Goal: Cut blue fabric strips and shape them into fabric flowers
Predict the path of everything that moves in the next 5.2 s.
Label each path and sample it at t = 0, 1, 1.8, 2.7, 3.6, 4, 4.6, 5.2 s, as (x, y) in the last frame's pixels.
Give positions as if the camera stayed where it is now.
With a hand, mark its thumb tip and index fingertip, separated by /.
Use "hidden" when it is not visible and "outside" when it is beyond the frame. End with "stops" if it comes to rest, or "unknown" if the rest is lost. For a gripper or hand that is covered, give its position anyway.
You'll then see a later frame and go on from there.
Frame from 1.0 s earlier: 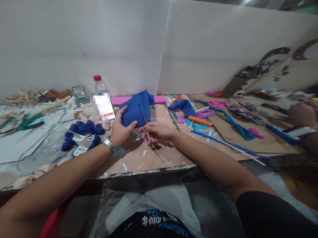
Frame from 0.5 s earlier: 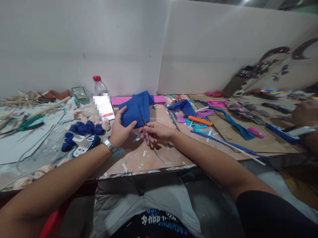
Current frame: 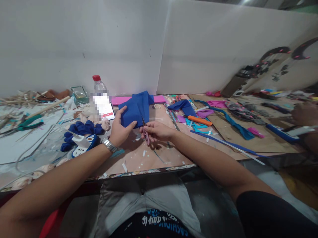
left hand: (136, 121)/(127, 106) (136, 121)/(127, 106) (135, 120)/(127, 106) (132, 119)/(129, 109) (132, 118)/(133, 113) stops

